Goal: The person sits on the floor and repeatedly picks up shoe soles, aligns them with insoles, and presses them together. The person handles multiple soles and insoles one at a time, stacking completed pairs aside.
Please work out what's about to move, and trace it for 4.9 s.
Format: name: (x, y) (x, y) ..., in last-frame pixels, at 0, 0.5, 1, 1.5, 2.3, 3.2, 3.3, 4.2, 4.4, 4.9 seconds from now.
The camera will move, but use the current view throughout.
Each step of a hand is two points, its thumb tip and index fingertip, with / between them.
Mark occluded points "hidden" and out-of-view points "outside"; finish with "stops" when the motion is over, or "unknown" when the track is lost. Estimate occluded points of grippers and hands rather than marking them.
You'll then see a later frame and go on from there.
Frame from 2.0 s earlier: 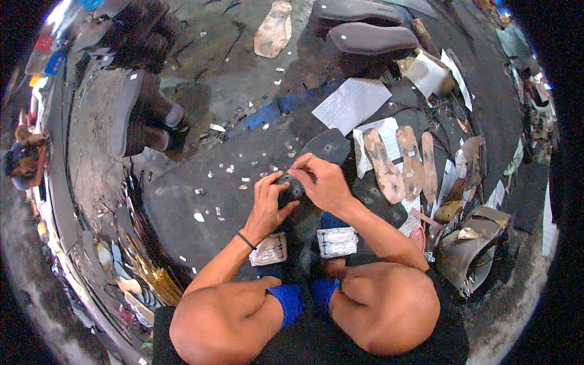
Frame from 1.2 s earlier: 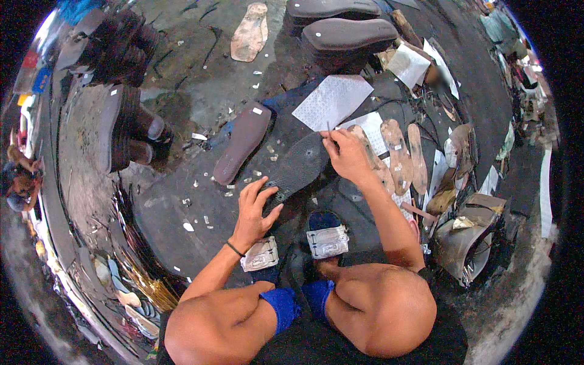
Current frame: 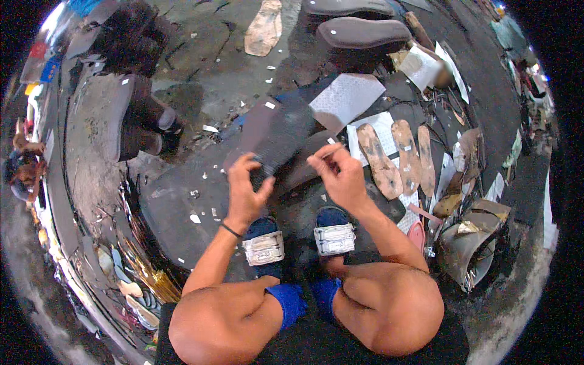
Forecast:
thin marking tool: (327, 153) (342, 127) (312, 140) (316, 159) (339, 134) (344, 134) (343, 131) (291, 167) (295, 183) (334, 150)
black sole template: (283, 137) (309, 160) (310, 164) (291, 146) (308, 163) (277, 139) (287, 149) (316, 155) (311, 158) (282, 150)
brown rubber sole: (276, 137) (252, 134) (252, 134) (252, 134) hidden hidden hidden hidden hidden hidden
brown rubber sole: hidden hidden hidden (287, 144) (254, 133) hidden hidden hidden hidden hidden
brown rubber sole: hidden hidden hidden hidden hidden (306, 172) (306, 172) hidden hidden (235, 126)
left hand: (270, 180)/(258, 165) (289, 197)/(284, 179) (290, 197)/(284, 180) (274, 188)/(261, 171) (290, 199)/(283, 181) (265, 183)/(254, 165) (271, 189)/(263, 171) (289, 198)/(284, 182) (286, 201)/(283, 182) (272, 191)/(259, 167)
right hand: (312, 163)/(318, 160) (339, 138)/(337, 131) (294, 155)/(300, 152) (301, 166)/(307, 166) (329, 140)/(331, 137) (334, 142)/(333, 139) (336, 141)/(334, 136) (282, 170)/(288, 166) (290, 180)/(295, 177) (317, 154)/(322, 153)

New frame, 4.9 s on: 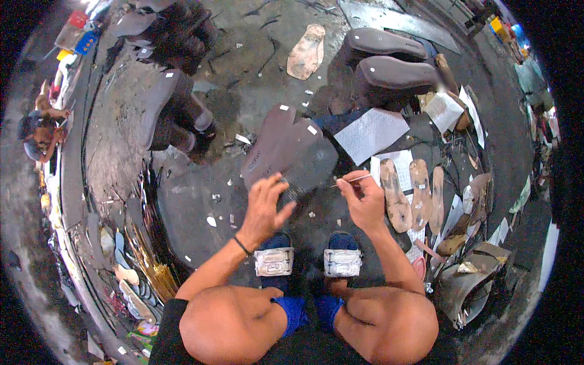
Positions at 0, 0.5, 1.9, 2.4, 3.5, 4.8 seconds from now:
beige sole template: (306, 53) (306, 53) (306, 53) (306, 53) (306, 53) (312, 89)
brown rubber sole: (269, 141) (268, 123) hidden hidden hidden hidden
stack of brown soles: hidden hidden (277, 193) (192, 117) (174, 117) (174, 117)
stack of brown soles: (396, 76) (396, 76) (396, 76) (396, 76) (396, 76) (218, 144)
left hand: (293, 208)/(285, 184) (274, 142)/(262, 125) (280, 214)/(255, 177) (187, 119)/(180, 126) (239, 142)/(229, 135) (240, 180)/(223, 162)
right hand: (340, 180)/(345, 180) (350, 184)/(354, 183) (349, 187)/(354, 185) (346, 184)/(352, 182) (350, 191)/(351, 185) (307, 118)/(324, 114)

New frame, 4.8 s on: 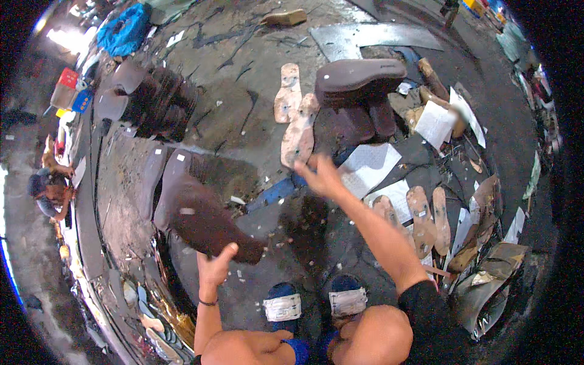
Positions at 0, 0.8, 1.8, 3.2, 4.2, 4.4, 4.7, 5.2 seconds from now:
thin marking tool: hidden hidden (368, 209) (348, 225) (386, 213) (373, 193) (371, 215) (369, 213)
beige sole template: (299, 132) (394, 141) (320, 229) (285, 195) (335, 231) (326, 224) stops
stack of brown soles: (208, 222) (315, 234) (311, 259) stops
brown rubber sole: hidden hidden hidden (287, 200) (270, 212) stops
left hand: (238, 245)/(222, 227) (306, 244)/(291, 219) (303, 269)/(285, 240) (276, 243)/(259, 223) (304, 269)/(303, 250) (305, 267)/(299, 248) stops
right hand: (296, 170)/(314, 159) (425, 154)/(443, 119) (363, 207)/(364, 202) (334, 231)/(338, 228) (374, 224)/(372, 221) (366, 207)/(366, 199) (365, 217)/(365, 210) (362, 216)/(363, 210)

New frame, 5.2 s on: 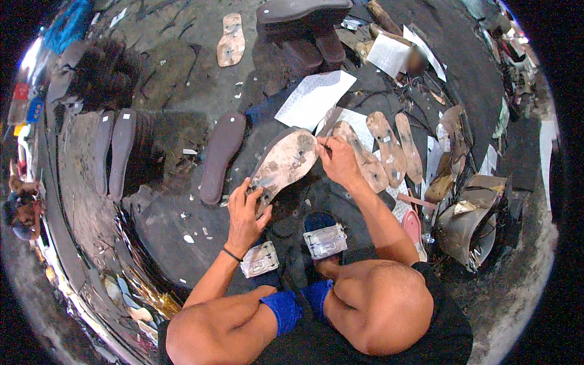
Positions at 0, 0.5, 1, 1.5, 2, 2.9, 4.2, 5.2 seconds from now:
thin marking tool: (327, 141) (273, 164) (307, 144) (323, 138) (325, 129) (258, 167) (323, 133) (279, 155)
beige sole template: (285, 166) (289, 158) (235, 142) (282, 166) (283, 164) stops
brown rubber sole: hidden hidden (234, 139) (215, 157) (215, 157) (215, 157) hidden hidden
left hand: (268, 209)/(259, 189) (270, 210)/(260, 190) (236, 192)/(218, 178) (269, 208)/(256, 190) (268, 206)/(258, 188) (270, 204)/(258, 189) stops
right hand: (320, 146)/(320, 140) (270, 167)/(273, 165) (295, 150)/(297, 148) (316, 144)/(316, 139) (320, 139)/(321, 135) (255, 174)/(259, 172) (313, 136)/(318, 134) (271, 162)/(274, 160)

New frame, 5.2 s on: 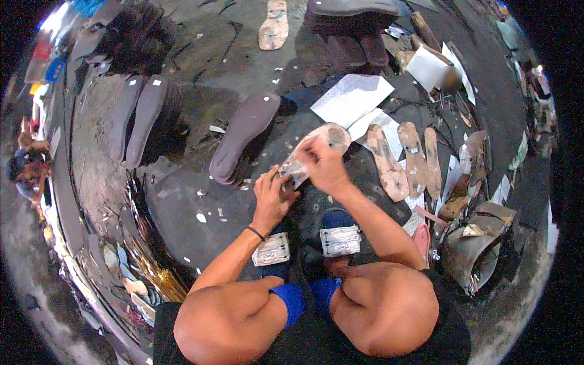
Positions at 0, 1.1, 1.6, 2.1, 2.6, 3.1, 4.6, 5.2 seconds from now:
thin marking tool: (308, 148) (350, 136) (340, 136) (291, 173) (339, 151) (335, 162) hidden hidden
beige sole template: (312, 153) (308, 156) (309, 155) (309, 153) (300, 161) (313, 172) (312, 175) (307, 171)
stack of brown soles: hidden hidden hidden hidden (245, 127) (280, 140) (113, 140) (113, 140)
stack of brown soles: (352, 9) (352, 9) (352, 9) (352, 9) (352, 9) (352, 9) (352, 9) (341, 1)
left hand: (293, 194)/(283, 176) (289, 195)/(283, 175) (290, 195)/(285, 175) (289, 196)/(281, 178) (266, 163)/(244, 135) (292, 168)/(253, 134) (237, 50)/(210, 39) outside
right hand: (299, 153)/(302, 151) (341, 144)/(343, 139) (333, 140)/(336, 137) (290, 177)/(294, 175) (318, 159)/(322, 156) (320, 169)/(324, 167) (327, 166)/(344, 145) (318, 167)/(346, 140)

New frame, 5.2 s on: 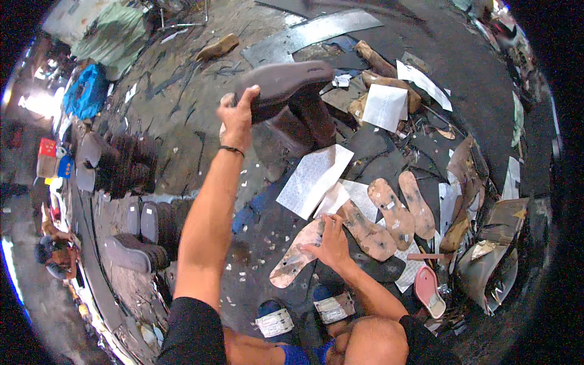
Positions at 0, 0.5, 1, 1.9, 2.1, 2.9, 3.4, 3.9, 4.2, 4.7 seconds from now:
thin marking tool: hidden hidden hidden (316, 208) (319, 208) (293, 236) (300, 223) (306, 212) (310, 206) (316, 204)
beige sole template: (299, 252) (311, 246) (362, 211) (294, 249) (296, 248) (295, 247) (268, 231) (293, 244) stops
stack of brown soles: (281, 86) (219, 263) (254, 254) (297, 265) stops
brown rubber sole: hidden hidden hidden hidden hidden hidden (261, 234) (230, 232) stops
left hand: (261, 88)/(242, 93) (237, 266)/(197, 245) (263, 273)/(229, 247) (283, 285)/(270, 269) (289, 288)/(277, 271) (290, 288)/(279, 273) (269, 278)/(252, 261) (283, 286)/(271, 270) (290, 288)/(279, 270) (292, 284)/(283, 268)
right hand: (309, 246)/(330, 215) (334, 229)/(342, 215) (393, 204)/(403, 178) (310, 212)/(311, 203) (311, 213)/(312, 205) (284, 243)/(286, 238) (278, 265)/(284, 259) (315, 213)/(311, 206) (316, 216)/(312, 208) (305, 217)/(308, 212)

